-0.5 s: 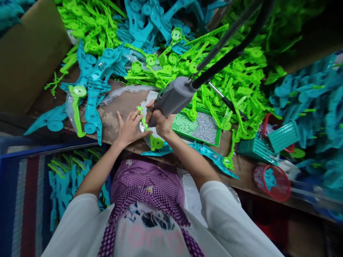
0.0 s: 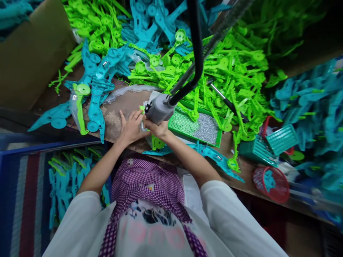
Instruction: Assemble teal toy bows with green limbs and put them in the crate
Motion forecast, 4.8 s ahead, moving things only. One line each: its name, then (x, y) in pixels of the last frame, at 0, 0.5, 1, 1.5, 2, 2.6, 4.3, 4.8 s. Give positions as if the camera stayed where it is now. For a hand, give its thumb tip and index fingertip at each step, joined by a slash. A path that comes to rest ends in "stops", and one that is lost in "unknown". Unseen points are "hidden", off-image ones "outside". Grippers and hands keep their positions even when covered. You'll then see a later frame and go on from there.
gray electric screwdriver: (160, 109) (227, 97) (220, 96) (258, 111) (222, 96) (231, 97) (162, 129) (258, 120)
green bow limb with clear blade: (149, 130) (144, 126) (144, 123) (144, 120) (145, 119) (145, 120) hidden (135, 117)
left hand: (150, 129)/(146, 115) (154, 126)/(152, 122) (159, 134)/(156, 134) (157, 132)/(158, 132) stops
right hand: (137, 121)/(142, 122) (208, 96)/(195, 97) (202, 99)/(189, 100) (222, 117)/(197, 100) (205, 99)/(189, 98) (214, 98)/(196, 96) (138, 136)/(143, 131) (220, 133)/(204, 119)

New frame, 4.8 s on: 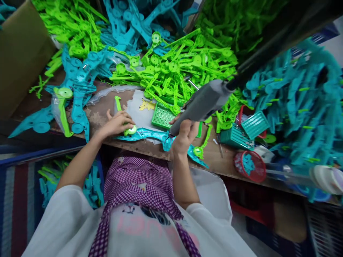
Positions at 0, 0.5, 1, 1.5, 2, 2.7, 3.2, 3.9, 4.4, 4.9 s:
gray electric screwdriver: (203, 104) (200, 66) stops
teal toy bow body: (165, 138) (165, 138) (166, 135) (165, 138) (166, 137) (168, 139) (167, 138) (176, 138) stops
green bow limb with clear blade: (122, 117) (117, 117) (114, 115) (115, 116) (117, 116) (119, 114) stops
left hand: (133, 125)/(134, 126) (125, 130)/(135, 129) (126, 133)/(127, 122) (127, 132)/(129, 125) (136, 126)/(137, 120) (156, 140)/(157, 138) (155, 139)/(155, 138) (185, 163)/(197, 143) (212, 153)/(212, 155) (203, 145)/(201, 147)
right hand: (186, 121)/(176, 112) (162, 125)/(162, 112) (134, 132)/(133, 129) (131, 131)/(130, 131) (159, 144)/(159, 139) (187, 140)/(187, 139) (178, 167)/(176, 165) (213, 167)/(213, 165) (238, 165)/(234, 169) (215, 154)/(209, 145)

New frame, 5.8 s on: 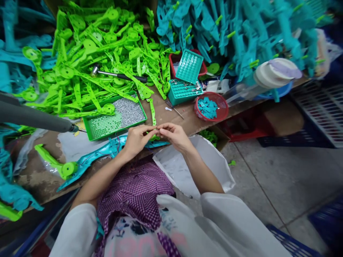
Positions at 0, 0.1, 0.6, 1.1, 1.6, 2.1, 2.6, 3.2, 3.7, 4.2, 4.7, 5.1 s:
green bow limb with round hub: (154, 121) (154, 121) (154, 122) (152, 122) (156, 127) stops
left hand: (157, 132)/(159, 128) (155, 132)/(157, 129) (151, 134)/(151, 134) (155, 137)/(153, 126) (158, 136)/(151, 134) (158, 134)/(157, 132) stops
right hand: (159, 130)/(158, 128) (158, 130)/(157, 128) (153, 134)/(153, 132) (156, 124)/(155, 124) (156, 112)/(156, 112) (159, 114)/(158, 115) (156, 115)/(155, 116) stops

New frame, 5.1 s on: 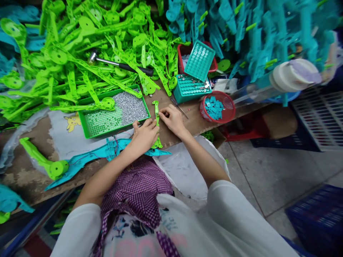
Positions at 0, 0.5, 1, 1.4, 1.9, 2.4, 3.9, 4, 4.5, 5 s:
left hand: (157, 133)/(159, 133) (157, 133)/(158, 134) (157, 133)/(158, 134) (158, 133)/(158, 134) (157, 133)/(158, 134) (157, 133)/(158, 135) (161, 123)/(160, 124) (161, 123)/(160, 124) (159, 127)/(159, 124) (156, 129)/(157, 123)

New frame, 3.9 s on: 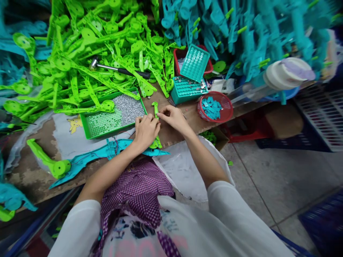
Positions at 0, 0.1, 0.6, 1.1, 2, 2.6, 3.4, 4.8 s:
left hand: (159, 123)/(158, 124) (159, 123)/(158, 124) (157, 127)/(157, 125) (154, 129)/(156, 124) (154, 131)/(155, 126) (154, 130)/(154, 133) (153, 132)/(159, 123) (155, 135)/(157, 125)
right hand: (158, 114)/(159, 115) (158, 115)/(160, 116) (158, 116)/(159, 117) (157, 117)/(158, 118) (157, 129)/(156, 129) (157, 130)/(157, 130) (158, 130)/(158, 130) (155, 129)/(158, 132)

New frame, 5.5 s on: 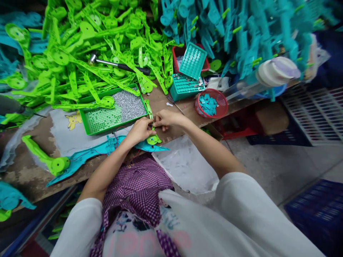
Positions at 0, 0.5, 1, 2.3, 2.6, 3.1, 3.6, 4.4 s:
left hand: (155, 133)/(155, 126) (155, 133)/(153, 119) (131, 175)/(136, 163) (149, 139)/(151, 136) (147, 138)/(150, 139) (149, 137)/(147, 134) (140, 148)/(145, 139) (138, 148)/(145, 146)
right hand: (151, 128)/(158, 126) (154, 122)/(154, 122) (153, 123)/(154, 124) (152, 124)/(150, 120) (152, 126)/(150, 122) (151, 131)/(151, 132) (151, 131)/(151, 132) (150, 133)/(147, 133)

